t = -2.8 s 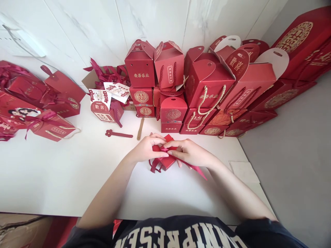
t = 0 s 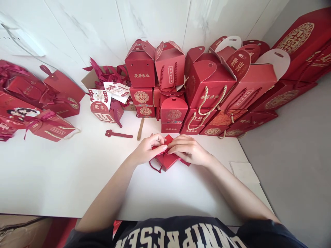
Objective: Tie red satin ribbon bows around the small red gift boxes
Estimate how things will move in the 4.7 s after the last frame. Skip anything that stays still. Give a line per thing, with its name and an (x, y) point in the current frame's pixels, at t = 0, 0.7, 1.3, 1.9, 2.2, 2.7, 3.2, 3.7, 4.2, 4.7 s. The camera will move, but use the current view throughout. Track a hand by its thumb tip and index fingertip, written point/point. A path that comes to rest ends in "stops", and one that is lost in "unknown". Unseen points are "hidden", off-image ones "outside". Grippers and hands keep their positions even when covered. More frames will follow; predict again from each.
left hand: (167, 146)/(164, 148) (163, 155)/(157, 154) (158, 147)/(156, 153) (160, 142)/(154, 150) (160, 145)/(154, 152) (154, 156)/(155, 161) (170, 151)/(169, 154) (169, 153)/(168, 151) (171, 156)/(169, 151) (170, 151)/(170, 152)
right hand: (174, 152)/(169, 155) (186, 151)/(175, 149) (186, 146)/(188, 144) (179, 153)/(184, 156) (179, 146)/(185, 151) (179, 146)/(188, 150) (178, 146)/(186, 151) (180, 151)/(176, 154) (172, 151)/(165, 151) (171, 147)/(172, 148)

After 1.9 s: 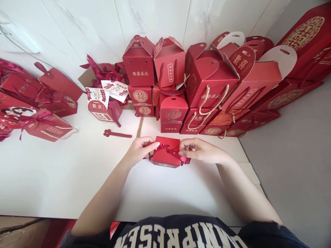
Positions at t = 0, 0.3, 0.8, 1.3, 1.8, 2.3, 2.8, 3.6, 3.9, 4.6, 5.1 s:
left hand: (159, 143)/(153, 150) (159, 146)/(153, 153) (153, 157)/(154, 162) (169, 152)/(168, 155) (169, 154)/(168, 152) (171, 156)/(169, 152) (170, 152)/(170, 153) (168, 150)/(161, 150) (167, 150)/(162, 151) (167, 155)/(161, 153) (170, 155)/(169, 154)
right hand: (179, 154)/(184, 157) (178, 147)/(185, 151) (179, 146)/(188, 150) (178, 147)/(186, 151) (179, 152)/(176, 154) (171, 151)/(165, 152) (170, 147)/(171, 149) (171, 145)/(172, 148) (170, 149)/(170, 151) (173, 155)/(169, 157) (171, 152)/(172, 151)

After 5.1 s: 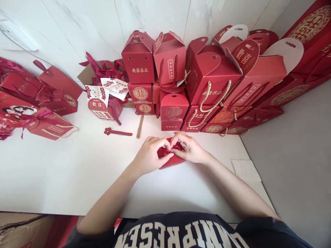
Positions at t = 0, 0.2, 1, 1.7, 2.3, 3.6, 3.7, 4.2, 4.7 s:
left hand: (171, 153)/(169, 152) (167, 152)/(169, 151) (162, 149)/(165, 153) (164, 150)/(165, 153) (163, 150)/(165, 153) (157, 152)/(157, 154) (155, 152)/(155, 155) (153, 152)/(152, 154) (154, 150)/(161, 148)
right hand: (171, 150)/(173, 149) (171, 150)/(173, 148) (171, 149)/(172, 149) (171, 150)/(168, 151) (169, 153)/(167, 150) (173, 150)/(175, 153) (175, 148)/(179, 153) (182, 148)/(184, 150) (183, 142)/(182, 142)

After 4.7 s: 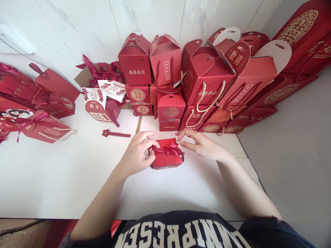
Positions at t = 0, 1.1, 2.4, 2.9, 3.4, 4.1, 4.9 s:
left hand: (152, 151)/(159, 149) (158, 153)/(159, 150) (155, 150)/(157, 152) (161, 149)/(157, 155) (159, 144)/(156, 152) (157, 147)/(155, 154) (159, 144)/(155, 153)
right hand: (181, 142)/(179, 142) (176, 143)/(171, 145) (174, 145)/(175, 149) (171, 152)/(172, 152) (171, 148)/(176, 154) (177, 138)/(177, 140) (176, 146)/(183, 149)

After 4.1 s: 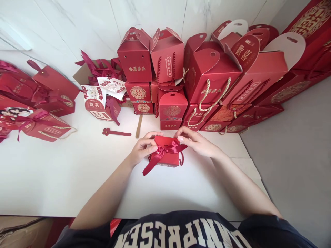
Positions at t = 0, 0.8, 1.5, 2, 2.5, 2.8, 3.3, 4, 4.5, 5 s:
small red gift box: (167, 152) (166, 153) (165, 155) (166, 156) (166, 156) (166, 155) (166, 155) (166, 155) (168, 156) (169, 158)
left hand: (158, 147)/(156, 154) (160, 143)/(156, 153) (160, 144)/(151, 154) (165, 159)/(159, 156) (164, 160)/(158, 156) (164, 160)/(164, 152) (162, 163)/(160, 155) (157, 154)/(148, 153) (170, 154)/(166, 153) (166, 156)/(164, 152)
right hand: (178, 138)/(178, 140) (177, 146)/(185, 149) (183, 155)/(194, 159) (177, 148)/(172, 146) (172, 150)/(174, 153) (172, 149)/(177, 155) (176, 150)/(181, 155) (177, 147)/(181, 154) (173, 142)/(178, 151) (175, 135)/(170, 141)

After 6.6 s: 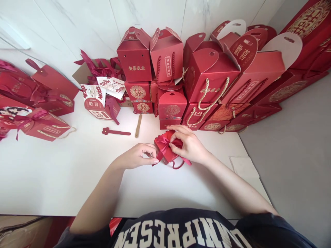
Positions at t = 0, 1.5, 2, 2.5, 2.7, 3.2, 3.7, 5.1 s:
left hand: (159, 161)/(153, 166) (160, 145)/(151, 152) (158, 145)/(149, 152) (157, 143)/(149, 151) (155, 143)/(150, 152) (156, 142)/(149, 152) (158, 144)/(149, 152) (161, 144)/(150, 153)
right hand: (172, 146)/(171, 145) (175, 143)/(184, 149) (175, 141)/(185, 148) (176, 138)/(181, 143) (178, 135)/(182, 141) (180, 145)/(188, 149) (182, 145)/(189, 150) (186, 142)/(193, 147)

